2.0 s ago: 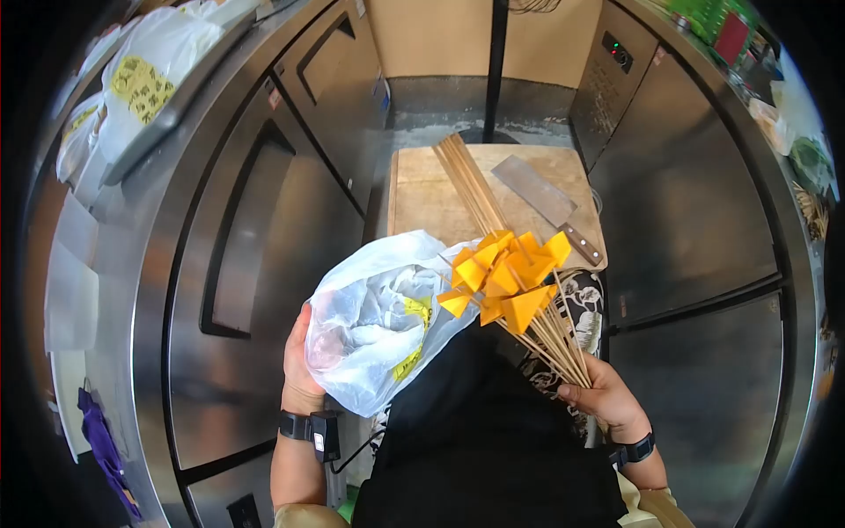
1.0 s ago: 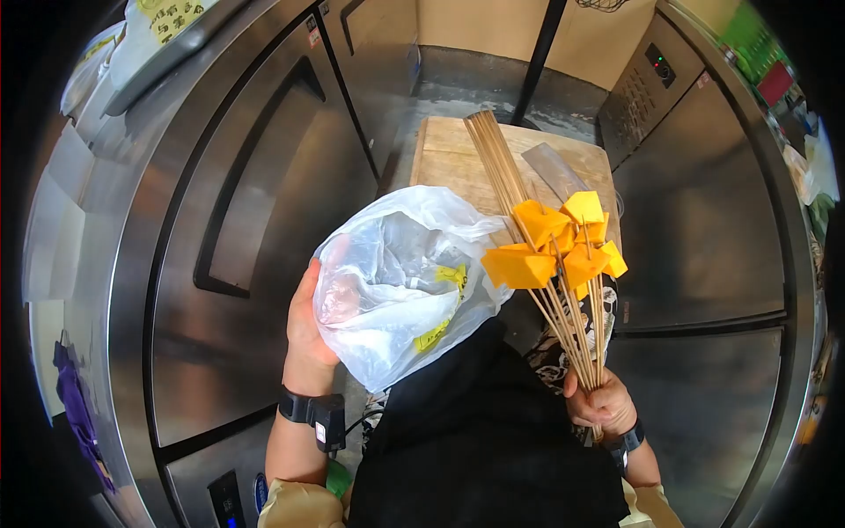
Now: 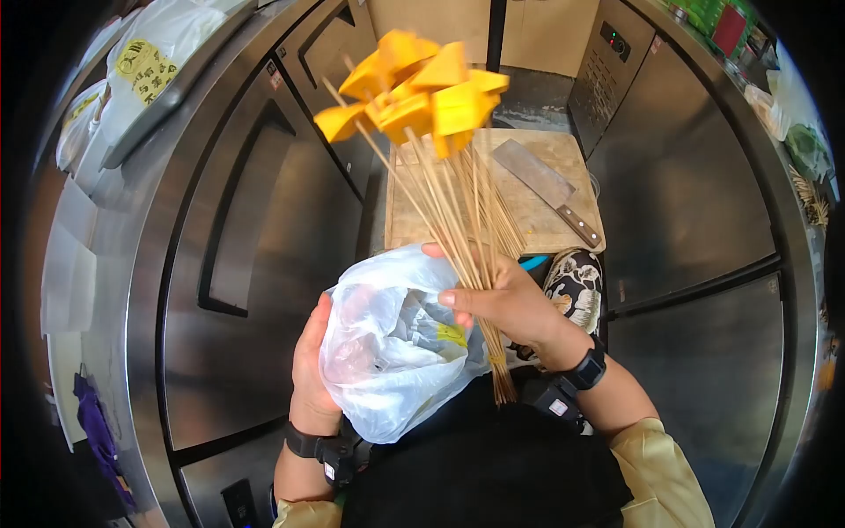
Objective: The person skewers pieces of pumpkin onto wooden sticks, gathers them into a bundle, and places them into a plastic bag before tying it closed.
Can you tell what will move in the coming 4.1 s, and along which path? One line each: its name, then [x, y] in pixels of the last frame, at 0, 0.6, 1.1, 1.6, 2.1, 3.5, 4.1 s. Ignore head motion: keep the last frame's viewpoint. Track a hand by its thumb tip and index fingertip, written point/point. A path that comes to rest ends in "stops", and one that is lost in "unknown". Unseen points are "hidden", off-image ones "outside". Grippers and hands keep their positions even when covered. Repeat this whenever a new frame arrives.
bundle of pumpkin skewers: [442, 191] [421, 223] [502, 227] [557, 201] [533, 194] [488, 261] [467, 264]
white plastic bag with yellow label: [399, 341] [428, 322] [433, 357] [458, 243] [483, 256] [440, 249] [436, 226]
left hand: [325, 297]/[369, 284] [378, 283]/[381, 259] [370, 310]/[420, 299] [399, 228]/[438, 208] [447, 301]/[399, 237] [396, 253]/[385, 237] [397, 249]/[401, 231]
right hand: [445, 302]/[431, 262] [460, 313]/[438, 300] [506, 269]/[494, 262] [534, 262]/[522, 217] [521, 248]/[517, 225] [512, 319]/[507, 300] [497, 323]/[503, 276]

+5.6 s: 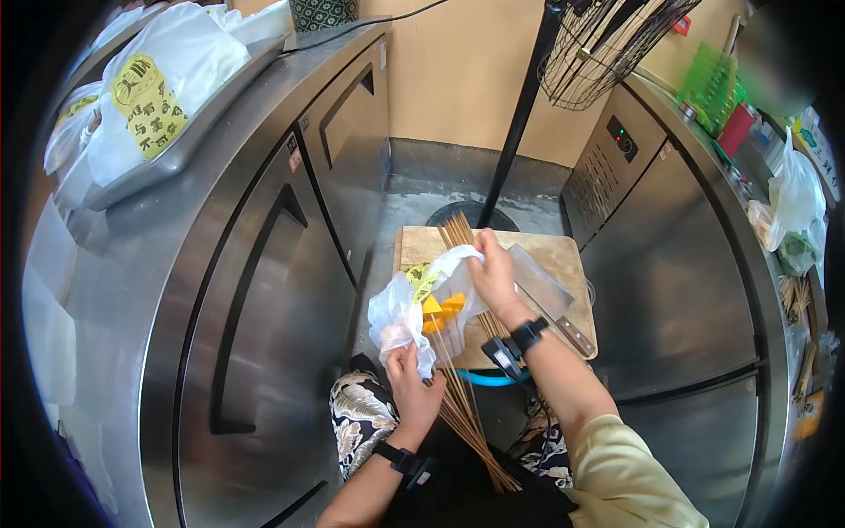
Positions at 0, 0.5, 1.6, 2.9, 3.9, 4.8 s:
bundle of pumpkin skewers: [449, 376] [462, 406] [439, 436] [568, 415] [436, 436] [443, 402]
white plastic bag with yellow label: [420, 304] [449, 348] [491, 358] [569, 405] [481, 381] [478, 350]
left hand: [436, 374]/[414, 346] [395, 416]/[404, 390] [458, 416]/[466, 414] [485, 501]/[488, 477] [428, 467]/[414, 457] [445, 412]/[445, 393]
right hand: [470, 255]/[478, 247] [513, 404]/[519, 384] [628, 331]/[628, 328] [566, 461]/[541, 461] [467, 411]/[478, 407] [441, 419]/[442, 415]

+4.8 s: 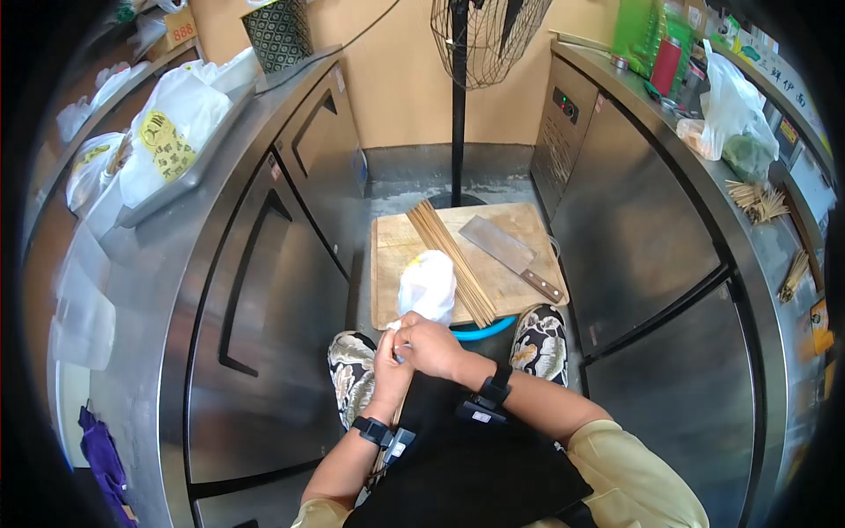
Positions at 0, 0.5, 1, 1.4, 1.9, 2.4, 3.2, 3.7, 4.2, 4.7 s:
white plastic bag with yellow label: [426, 290] [421, 296] [424, 294] [419, 290] [419, 288] [411, 293] [422, 292] [424, 301] stops
left hand: [410, 350]/[408, 332] [402, 339]/[411, 339] [405, 339]/[412, 343] [407, 333]/[398, 328] [402, 333]/[395, 334] [399, 338]/[389, 341] [406, 341]/[402, 340] [403, 348]/[402, 347] [417, 351]/[406, 333] [409, 352]/[407, 340]
right hand: [401, 350]/[403, 347] [396, 337]/[395, 332] [408, 328]/[410, 324] [411, 319]/[413, 317] [410, 328]/[413, 325] [408, 345]/[405, 333] [421, 334]/[412, 327] [412, 343]/[411, 341] [419, 352]/[417, 338] [403, 342]/[398, 324]

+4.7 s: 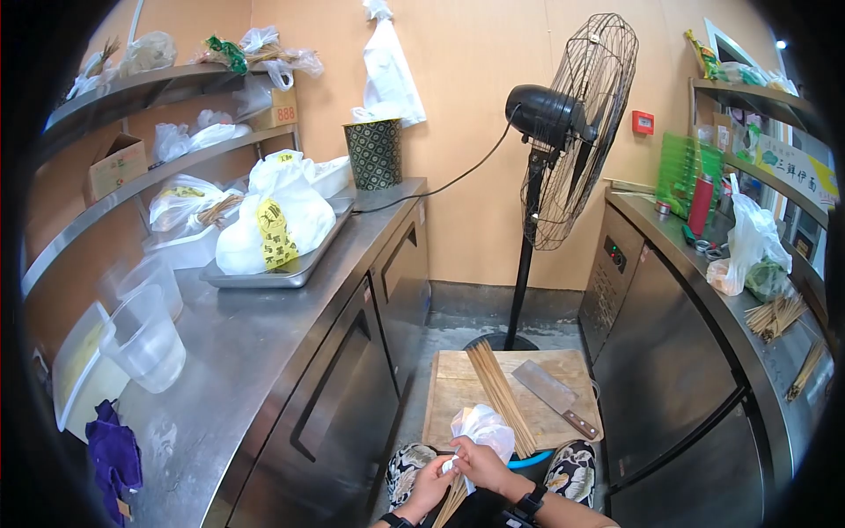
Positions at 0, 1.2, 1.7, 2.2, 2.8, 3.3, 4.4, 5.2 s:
white plastic bag with yellow label: [483, 433] [498, 433] [493, 437] [492, 437] [493, 437] [487, 440] [487, 442] [494, 449]
left hand: [460, 470]/[459, 460] [451, 451]/[462, 454] [465, 465]/[470, 463] [461, 461]/[462, 469] [460, 467]/[458, 464] [452, 468]/[447, 468] [443, 473]/[436, 475] [461, 487]/[460, 480]
right hand: [456, 461]/[454, 446] [470, 458]/[468, 457] [457, 465]/[454, 460] [469, 468]/[464, 459] [464, 464]/[464, 463] [463, 475]/[463, 470] [494, 476]/[486, 471] [457, 487]/[454, 482]

